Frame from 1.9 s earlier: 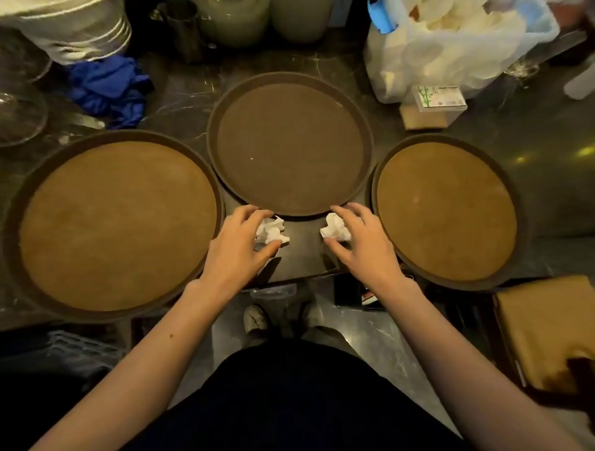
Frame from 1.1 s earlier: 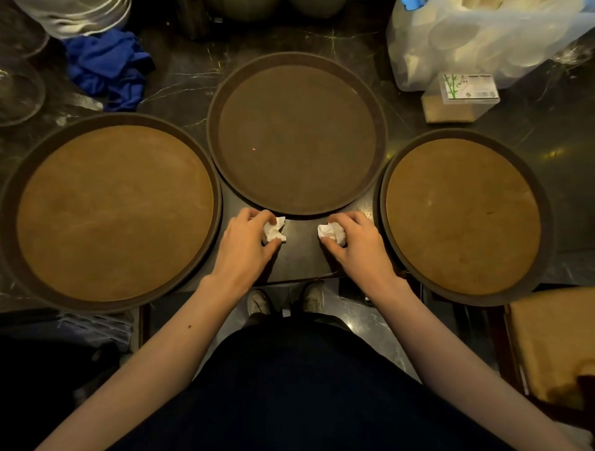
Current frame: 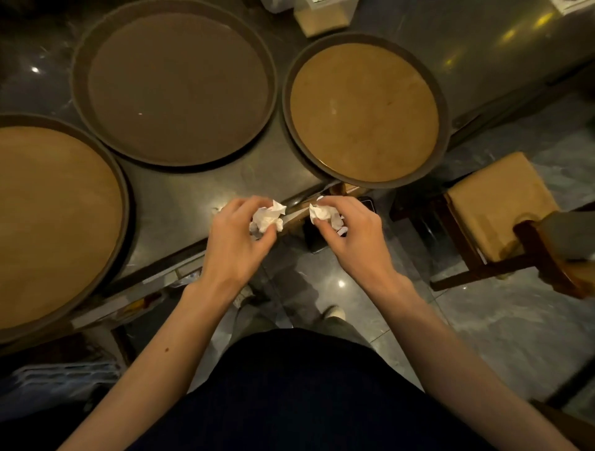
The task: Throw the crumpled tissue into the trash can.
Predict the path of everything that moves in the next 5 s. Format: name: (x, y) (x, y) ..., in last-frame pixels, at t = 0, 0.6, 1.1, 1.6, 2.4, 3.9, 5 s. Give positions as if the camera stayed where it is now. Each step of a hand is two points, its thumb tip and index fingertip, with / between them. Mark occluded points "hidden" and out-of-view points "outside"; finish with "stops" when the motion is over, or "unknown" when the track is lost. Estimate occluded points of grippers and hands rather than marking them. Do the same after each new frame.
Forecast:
crumpled white tissue: (268, 218) (438, 303) (425, 263) (400, 238) (375, 228) (349, 228) hidden
crumpled white tissue: (326, 217) (489, 304) (464, 275) (432, 243) (397, 226) (368, 223) hidden
left hand: (279, 228)/(277, 208) (445, 309)/(444, 289) (431, 270)/(429, 253) (406, 243)/(402, 229) (379, 233)/(373, 224) (352, 232)/(346, 225) (417, 230)/(404, 221)
right hand: (321, 220)/(321, 204) (483, 309)/(485, 292) (459, 275)/(459, 262) (430, 243)/(429, 234) (396, 229)/(394, 221) (371, 229)/(366, 219) (431, 227)/(424, 211)

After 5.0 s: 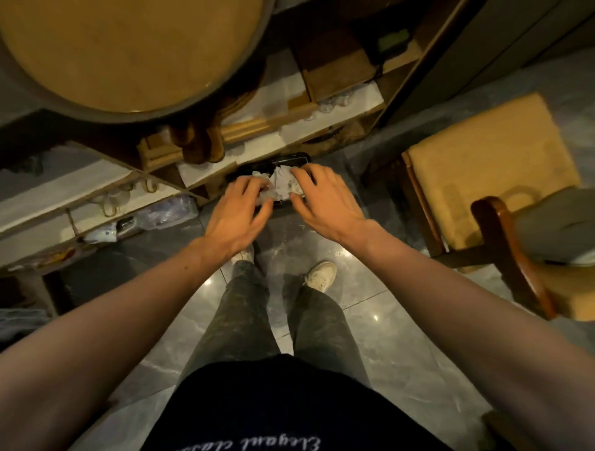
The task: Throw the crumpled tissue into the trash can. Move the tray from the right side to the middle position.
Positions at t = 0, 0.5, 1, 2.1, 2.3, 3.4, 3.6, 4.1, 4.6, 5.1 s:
round tray with tan liner: (130, 42) (130, 42) (130, 42) (130, 42) outside outside outside outside outside outside
left hand: (269, 199)/(263, 184) (157, 228)/(155, 192) outside (21, 8)/outside (20, 8)/outside outside outside outside outside outside
right hand: (294, 196)/(296, 171) (193, 195)/(200, 148) (20, 80)/outside outside outside outside outside outside outside outside

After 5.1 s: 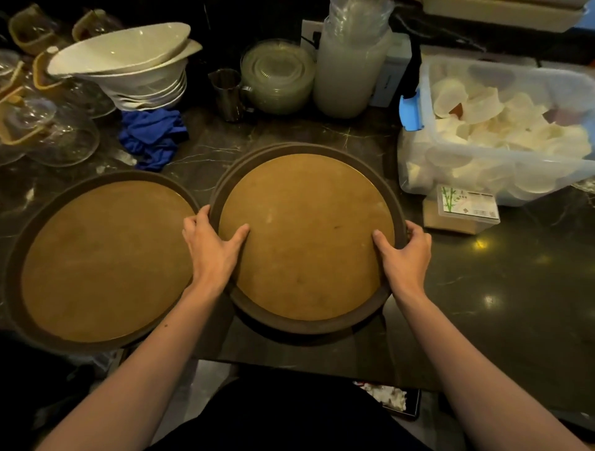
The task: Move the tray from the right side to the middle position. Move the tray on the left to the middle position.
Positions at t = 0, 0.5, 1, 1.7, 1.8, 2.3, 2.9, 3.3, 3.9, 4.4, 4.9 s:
round tray with tan liner: (306, 237) (296, 216) stops
left hand: (247, 223)/(206, 203) (240, 201)/(208, 182) (241, 205)/(211, 189) (241, 208)/(211, 191) (239, 209)/(209, 190) (242, 244)/(223, 220) (108, 304)/(94, 280) outside (27, 301)/(10, 283) (61, 297)/(28, 286) (53, 301)/(7, 282)
right hand: (376, 229)/(402, 219) (360, 210)/(384, 203) (356, 211)/(380, 204) (354, 216)/(385, 206) (355, 215)/(386, 204) (338, 233)/(353, 208) (184, 274)/(191, 235) (108, 284)/(118, 240) (128, 229)/(134, 192) (164, 216)/(171, 184) (151, 230)/(165, 189)

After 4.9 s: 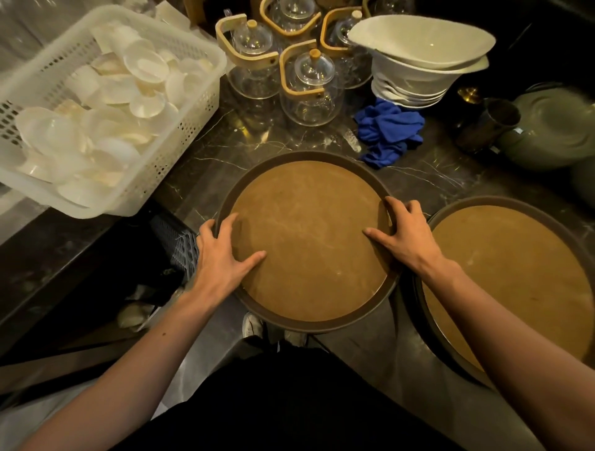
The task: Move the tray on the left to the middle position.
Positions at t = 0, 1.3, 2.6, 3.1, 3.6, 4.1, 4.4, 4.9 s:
round tray with tan liner: (310, 241) (486, 346) (515, 307) (510, 299) (507, 296) stops
left hand: (266, 252)/(236, 214) (448, 321)/(430, 233) (479, 280)/(471, 213) (474, 274)/(469, 209) (469, 269)/(465, 204) (464, 245)/(431, 211) (462, 241)/(432, 216) (461, 236)/(429, 206)
right hand: (365, 232)/(387, 196) (559, 397)/outside (578, 344)/outside (574, 335)/outside (575, 335)/outside (594, 336)/outside (585, 333)/(589, 352) outside

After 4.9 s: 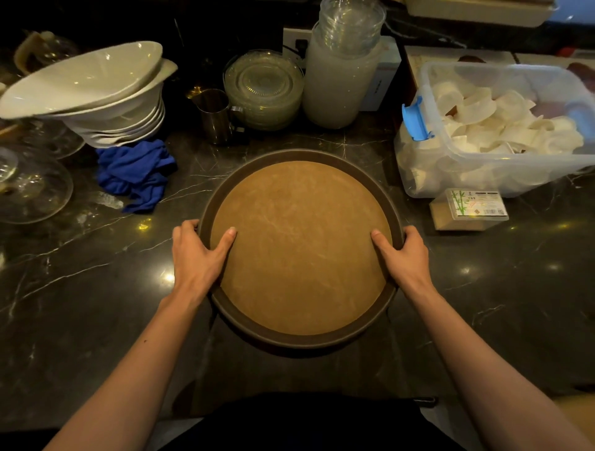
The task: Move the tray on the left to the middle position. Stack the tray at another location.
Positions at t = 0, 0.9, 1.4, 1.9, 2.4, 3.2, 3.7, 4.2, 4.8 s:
round tray with tan liner: (301, 247) (203, 350) outside hidden hidden hidden hidden hidden hidden
left hand: (235, 230)/(200, 219) (44, 420)/outside outside unknown
right hand: (373, 230)/(389, 229) (284, 256)/(296, 241) outside unknown

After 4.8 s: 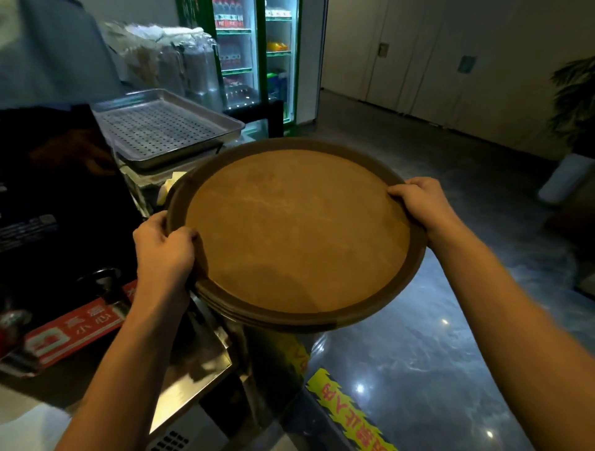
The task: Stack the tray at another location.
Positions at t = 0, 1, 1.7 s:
round tray with tan liner: (297, 232) (273, 211) (266, 206)
left hand: (190, 226)/(190, 211) (193, 223)/(183, 220) (191, 214)/(170, 210)
right hand: (386, 186)/(386, 191) (327, 165)/(326, 167) (317, 165)/(318, 169)

